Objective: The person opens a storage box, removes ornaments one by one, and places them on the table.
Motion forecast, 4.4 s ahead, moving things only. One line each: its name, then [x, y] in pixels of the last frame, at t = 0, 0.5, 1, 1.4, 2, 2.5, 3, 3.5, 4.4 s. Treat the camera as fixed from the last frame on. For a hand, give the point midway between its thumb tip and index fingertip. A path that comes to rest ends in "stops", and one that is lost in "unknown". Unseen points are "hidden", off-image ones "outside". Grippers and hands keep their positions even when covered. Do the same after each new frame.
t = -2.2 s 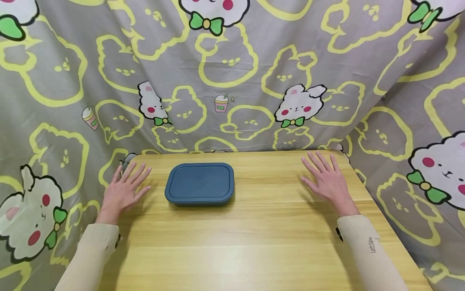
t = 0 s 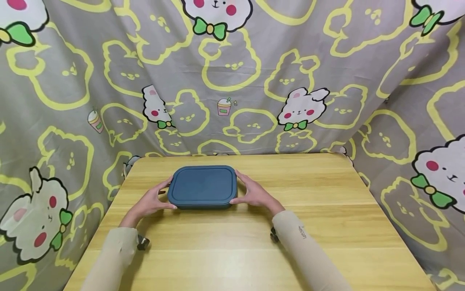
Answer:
blue box lid: [203, 185] [202, 182] [201, 185] [199, 194] [198, 218] [198, 232] [201, 236] stops
left hand: [173, 192] [171, 191] [165, 191] [161, 192] [162, 210] [164, 223] [168, 226] stops
right hand: [232, 186] [232, 185] [234, 186] [234, 190] [232, 206] [233, 220] stops

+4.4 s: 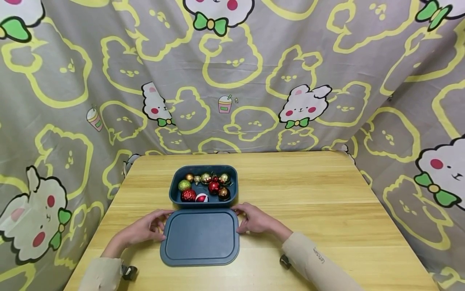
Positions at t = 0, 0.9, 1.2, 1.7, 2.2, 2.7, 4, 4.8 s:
shiny red ball ornament: [213, 187] [213, 187] [213, 187] [213, 187] [214, 187] [213, 186] [225, 171] [256, 167]
left hand: [168, 226] [162, 203] [164, 182] [174, 174] stops
right hand: [234, 223] [232, 215] [227, 197] [212, 184] [209, 185] [208, 189] [222, 172] [255, 166]

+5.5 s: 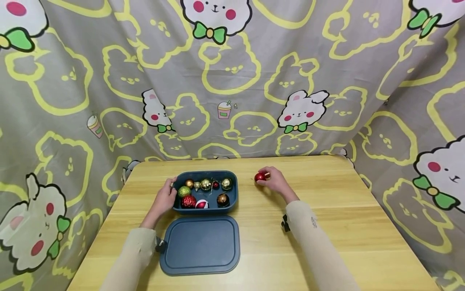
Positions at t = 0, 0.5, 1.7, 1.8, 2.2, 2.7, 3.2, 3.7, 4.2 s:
bronze ball ornament: [222, 200] [222, 200] [222, 200] [222, 200] [222, 200] [223, 199] [222, 200] [220, 198] [222, 189]
right hand: [259, 177] [259, 180] [233, 182] [229, 184] [223, 192] [219, 198] [218, 202] [217, 199] [221, 190]

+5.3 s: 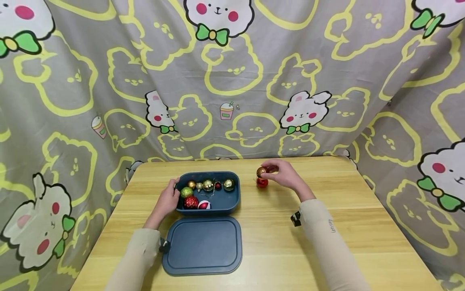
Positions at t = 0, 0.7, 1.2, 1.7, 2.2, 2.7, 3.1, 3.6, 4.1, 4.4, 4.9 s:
bronze ball ornament: [262, 172] [274, 174] [274, 179] stops
right hand: [262, 172] [275, 173] [275, 177] [275, 180] [274, 180] [278, 174] [263, 169] [225, 184] [205, 199] [202, 203] [201, 207]

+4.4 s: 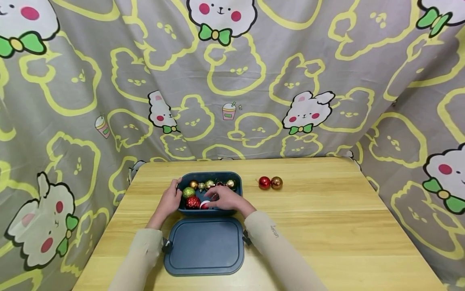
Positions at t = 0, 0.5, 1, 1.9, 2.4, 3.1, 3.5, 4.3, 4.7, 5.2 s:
red and white ball ornament: [206, 205] [206, 205] [206, 203] [216, 190] [237, 178] [273, 170] [286, 172] [291, 180] stops
right hand: [204, 204] [203, 207] [203, 205] [215, 190] [236, 178] [274, 169] [288, 170] [293, 178] stops

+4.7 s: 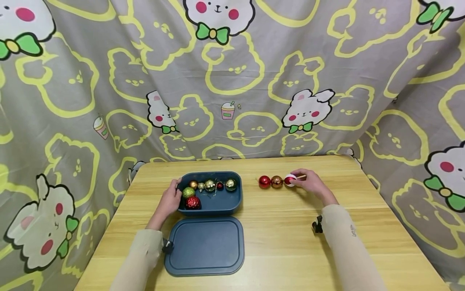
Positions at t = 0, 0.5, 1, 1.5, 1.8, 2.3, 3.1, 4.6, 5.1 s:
red and white ball ornament: [290, 180] [288, 181] [288, 181] [289, 180] [288, 177] [284, 173] stops
right hand: [292, 178] [290, 178] [291, 179] [295, 176] [295, 176] [289, 170] [239, 170] [186, 202] [189, 199]

